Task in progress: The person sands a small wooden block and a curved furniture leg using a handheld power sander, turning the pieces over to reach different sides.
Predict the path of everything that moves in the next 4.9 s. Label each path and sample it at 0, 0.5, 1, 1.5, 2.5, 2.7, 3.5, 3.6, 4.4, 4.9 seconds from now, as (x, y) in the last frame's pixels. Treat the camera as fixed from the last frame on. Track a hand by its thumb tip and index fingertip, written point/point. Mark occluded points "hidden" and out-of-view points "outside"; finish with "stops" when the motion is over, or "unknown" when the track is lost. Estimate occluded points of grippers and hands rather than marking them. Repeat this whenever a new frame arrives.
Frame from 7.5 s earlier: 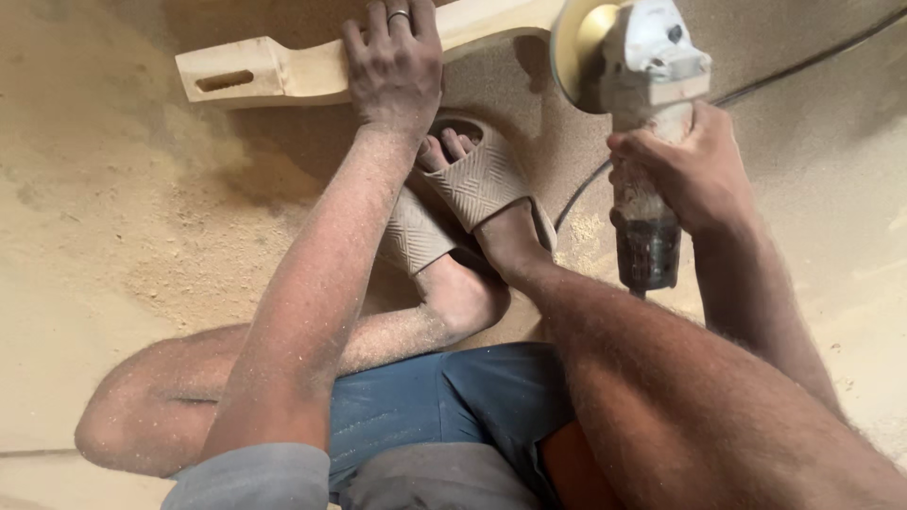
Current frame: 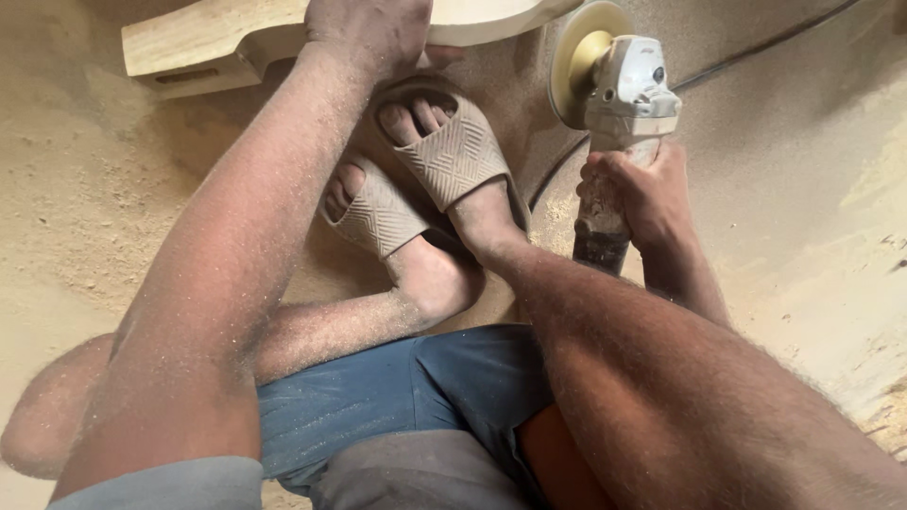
handheld power sander: (618, 135) (607, 116) (598, 112) (588, 108) (595, 127) (585, 107) (704, 162) (712, 167) (724, 136) (735, 137)
pale curved wooden furniture leg: (347, 31) (339, 19) (345, 22) (354, 14) (367, 2) (367, 4) (377, 69) (347, 43) outside outside
left hand: (455, 55)/(413, 0) (429, 15)/(417, 26) (427, 51)/(396, 1) (422, 55)/outside (429, 53)/outside (429, 55)/outside (197, 104)/(179, 46) (160, 58)/(144, 5) (238, 5)/outside outside
right hand: (603, 160)/(604, 148) (589, 148)/(586, 133) (581, 131)/(579, 112) (569, 139)/(577, 118) (576, 153)/(582, 135) (568, 136)/(579, 107) (680, 180)/(698, 165) (689, 184)/(696, 169) (712, 149)/(715, 124) (713, 152)/(718, 130)

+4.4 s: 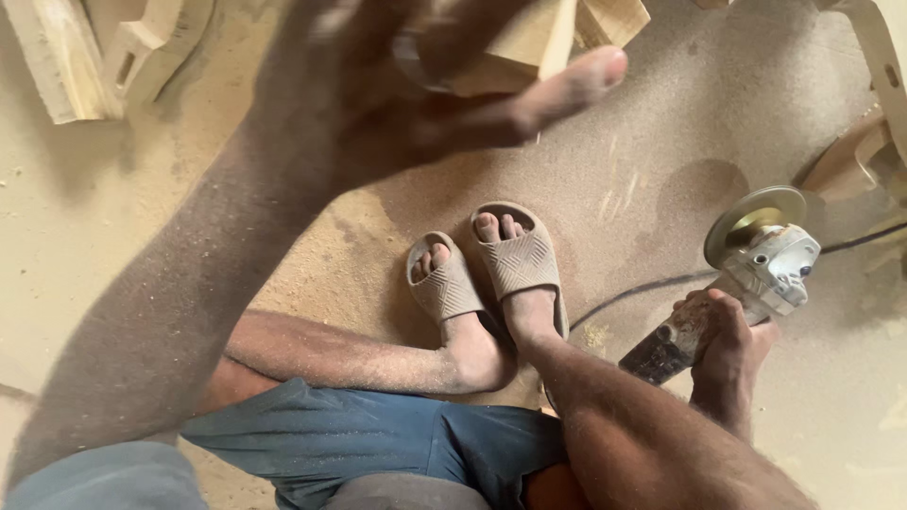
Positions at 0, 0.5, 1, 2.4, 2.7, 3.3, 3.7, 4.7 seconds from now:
handheld power sander: (730, 290) (738, 293) (756, 300) (589, 217) (585, 216) (706, 225) (594, 238) (715, 260)
pale curved wooden furniture leg: (524, 42) (427, 36) (604, 127) (635, 142) (630, 149) (601, 160) (521, 192) (587, 166)
left hand: (467, 86)/(527, 73) (467, 65)/(447, 41) (591, 157)/(579, 112) (505, 205)/(503, 193) (507, 210)/(502, 194) (519, 229)/(502, 192) (514, 223)/(502, 194) (513, 232)/(505, 216)
right hand: (718, 295)/(724, 282) (718, 296)/(726, 287) (715, 287)/(713, 276) (565, 245)/(584, 224) (561, 241)/(577, 223) (667, 227)/(702, 214) (572, 258)/(592, 235) (688, 262)/(707, 255)

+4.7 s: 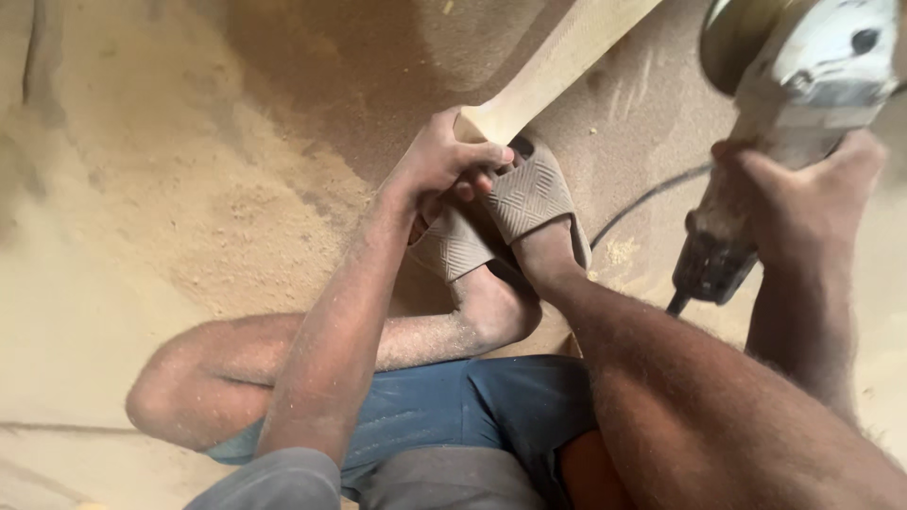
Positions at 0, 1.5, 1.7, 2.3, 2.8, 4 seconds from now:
handheld power sander: (772, 135) (694, 127) (605, 149) (630, 143) (648, 141) (581, 157)
pale curved wooden furniture leg: (581, 42) (519, 82) (483, 108) (504, 102) (498, 104) (484, 108)
left hand: (504, 158)/(491, 136) (484, 146)/(468, 112) (487, 149)/(472, 117) (487, 151)/(466, 110) (486, 147)/(461, 98) (488, 151)/(451, 119)
right hand: (734, 146)/(760, 128) (664, 128)/(685, 97) (585, 176)/(598, 137) (599, 161)/(631, 106) (619, 153)/(637, 114) (558, 190)/(590, 139)

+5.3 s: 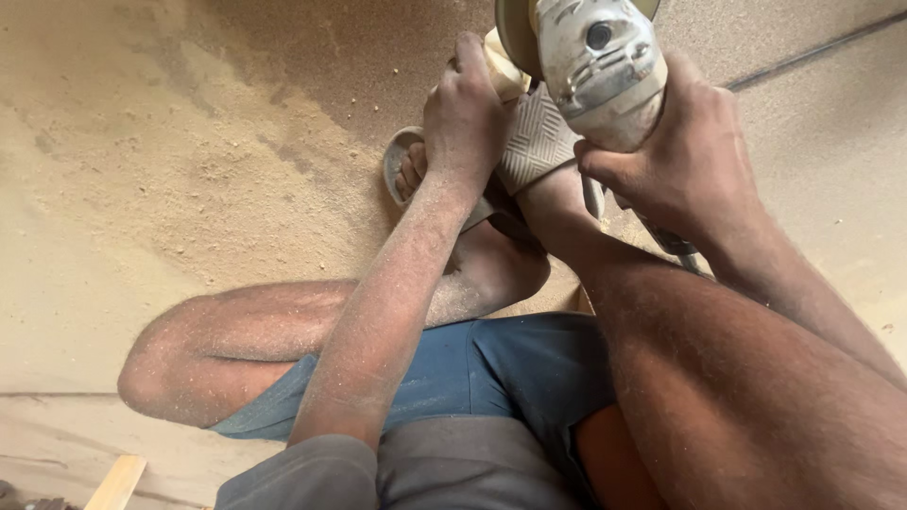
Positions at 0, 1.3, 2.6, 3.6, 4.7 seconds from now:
handheld power sander: (609, 99) (678, 91) (748, 97) (745, 95) (822, 81)
pale curved wooden furniture leg: (502, 64) (526, 33) (563, 10) (568, 8) outside
left hand: (514, 78)/(479, 55) (501, 81)/(478, 65) (524, 99)/(493, 62) (520, 100)/(501, 62) (525, 75)/(519, 99)
right hand: (594, 153)/(639, 77) (644, 135)/(696, 59) (691, 99)/(750, 34) (689, 90)/(763, 24) (787, 91)/(835, 77)

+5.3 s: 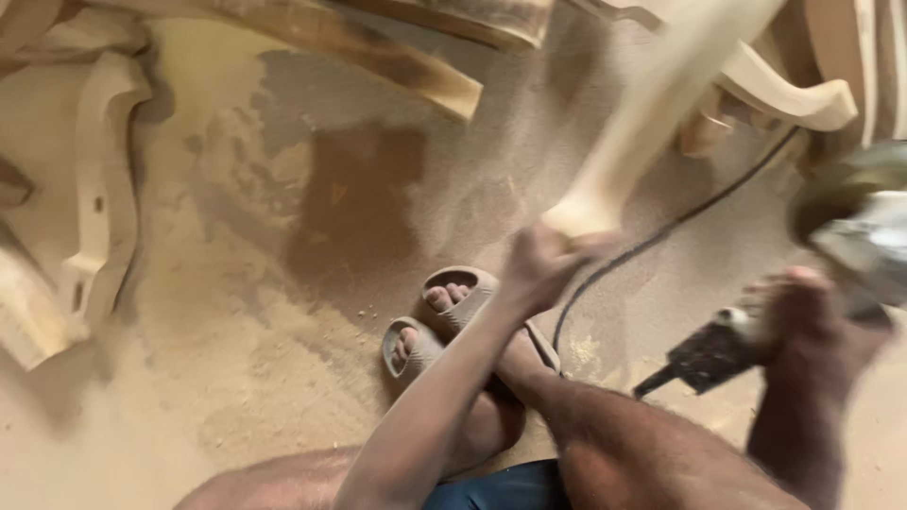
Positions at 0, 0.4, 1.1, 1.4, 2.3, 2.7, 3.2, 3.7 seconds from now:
handheld power sander: (822, 276) (780, 296) (706, 330) (680, 342) (754, 248) (625, 238) (550, 232) (562, 237)
tan curved slotted wooden furniture leg: (105, 198) (105, 198) (146, 216) (232, 244) (401, 226) (410, 221) stops
left hand: (603, 251)/(599, 242) (533, 248)/(510, 215) (196, 256)/(149, 271) (230, 250)/(258, 240) (390, 256)/(366, 226) (410, 242)/(384, 216) (421, 243)/(389, 210) (420, 239)/(388, 210)
right hand: (801, 274)/(806, 269) (559, 255)/(557, 249) (434, 294)/(451, 283) (449, 301)/(452, 292) (528, 297)/(521, 273) (573, 275)/(578, 252) (540, 257)/(545, 241) (555, 258)/(564, 242)

